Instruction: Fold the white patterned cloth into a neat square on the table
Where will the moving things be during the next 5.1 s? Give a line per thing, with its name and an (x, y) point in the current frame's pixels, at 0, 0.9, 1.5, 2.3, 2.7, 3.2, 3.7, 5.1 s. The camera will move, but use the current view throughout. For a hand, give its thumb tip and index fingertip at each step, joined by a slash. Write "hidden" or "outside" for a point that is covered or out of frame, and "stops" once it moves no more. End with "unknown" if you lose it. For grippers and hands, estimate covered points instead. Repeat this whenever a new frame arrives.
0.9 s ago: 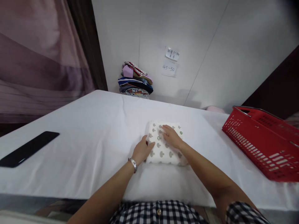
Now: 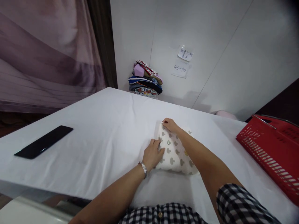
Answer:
white patterned cloth: (175, 149) (174, 150) (174, 150) (174, 149) (174, 148) (175, 147) (175, 147) (186, 147)
left hand: (163, 149)/(162, 143) (163, 148)/(159, 140) (162, 146)/(161, 151) (160, 147)/(160, 154) (160, 147)/(160, 153) (160, 147)/(160, 151) (161, 147)/(159, 153) (167, 139)/(169, 138)
right hand: (163, 124)/(163, 125) (163, 123)/(162, 122) (162, 124)/(159, 118) (157, 127)/(155, 126) (156, 130)/(157, 125) (156, 140)/(155, 133) (182, 164)/(180, 153) (180, 183)/(174, 169)

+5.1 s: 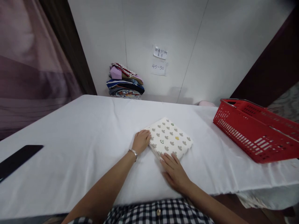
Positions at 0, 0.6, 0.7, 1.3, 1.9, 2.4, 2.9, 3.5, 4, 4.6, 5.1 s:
white patterned cloth: (168, 138) (169, 136) (169, 136) (170, 136) (167, 138) (167, 139) (166, 139) (167, 140) (167, 141) (160, 142) (159, 143)
left hand: (150, 135)/(152, 134) (147, 135)/(148, 134) (149, 139)/(149, 137) (154, 132)/(148, 129) (151, 134)/(146, 129) (151, 134)/(147, 130) (151, 134)/(147, 130) (151, 135)/(147, 130) (150, 133)/(147, 129) (156, 131)/(155, 125) (156, 142)/(157, 138)
right hand: (165, 172)/(159, 161) (183, 162)/(173, 156) (190, 159)/(181, 152) (187, 139)/(190, 135) (180, 140)/(182, 130) (160, 130)/(160, 124) (150, 127)/(151, 121) (163, 124)/(164, 122) (175, 125)/(177, 129) (171, 135)/(170, 128) (170, 135)/(170, 130)

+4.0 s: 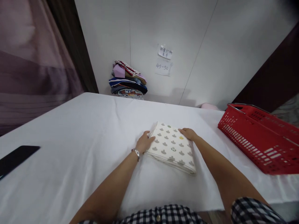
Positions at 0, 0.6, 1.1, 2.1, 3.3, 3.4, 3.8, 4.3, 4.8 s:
white patterned cloth: (171, 145) (164, 147) (163, 147) (164, 140) (167, 138) stops
left hand: (154, 136)/(150, 131) (161, 135)/(158, 128) (160, 147)/(161, 142) (150, 144)/(145, 136) (148, 143)/(155, 143) (148, 144)/(155, 143) (148, 146)/(154, 143) (149, 145)/(155, 143) (148, 144)/(153, 141)
right hand: (179, 129)/(181, 133) (175, 140)/(174, 132) (175, 140)/(174, 134) (179, 133)/(179, 130) (172, 161)/(169, 160) (172, 162)/(168, 160) (172, 164)/(168, 160) (174, 164)/(170, 159) (177, 165)/(174, 159)

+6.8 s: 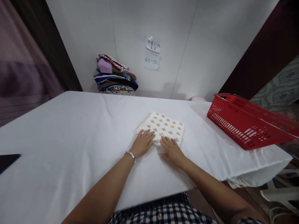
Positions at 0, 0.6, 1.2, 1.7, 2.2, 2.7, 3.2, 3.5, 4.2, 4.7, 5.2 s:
left hand: (153, 141)/(157, 136) (142, 131)/(143, 130) (143, 136)/(142, 138) (152, 131)/(150, 124) (158, 124)/(153, 119) (154, 120)/(151, 116) (144, 120)/(143, 117) (142, 126)/(139, 122) (145, 127)/(143, 121) (146, 127)/(144, 121) (149, 133)/(150, 128)
right hand: (161, 153)/(159, 141) (173, 139)/(175, 133) (171, 128)/(169, 120) (159, 125)/(160, 119) (165, 122)/(167, 117) (165, 122)/(166, 117) (174, 133)/(174, 128) (177, 132)/(176, 129) (156, 155)/(153, 144) (156, 160)/(151, 149) (159, 164)/(154, 153)

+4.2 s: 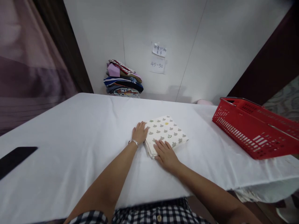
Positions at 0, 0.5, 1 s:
left hand: (147, 128)/(146, 123) (148, 128)/(147, 123) (151, 134)/(151, 130)
right hand: (156, 157)/(153, 146) (155, 162)/(152, 151) (158, 166)/(154, 155)

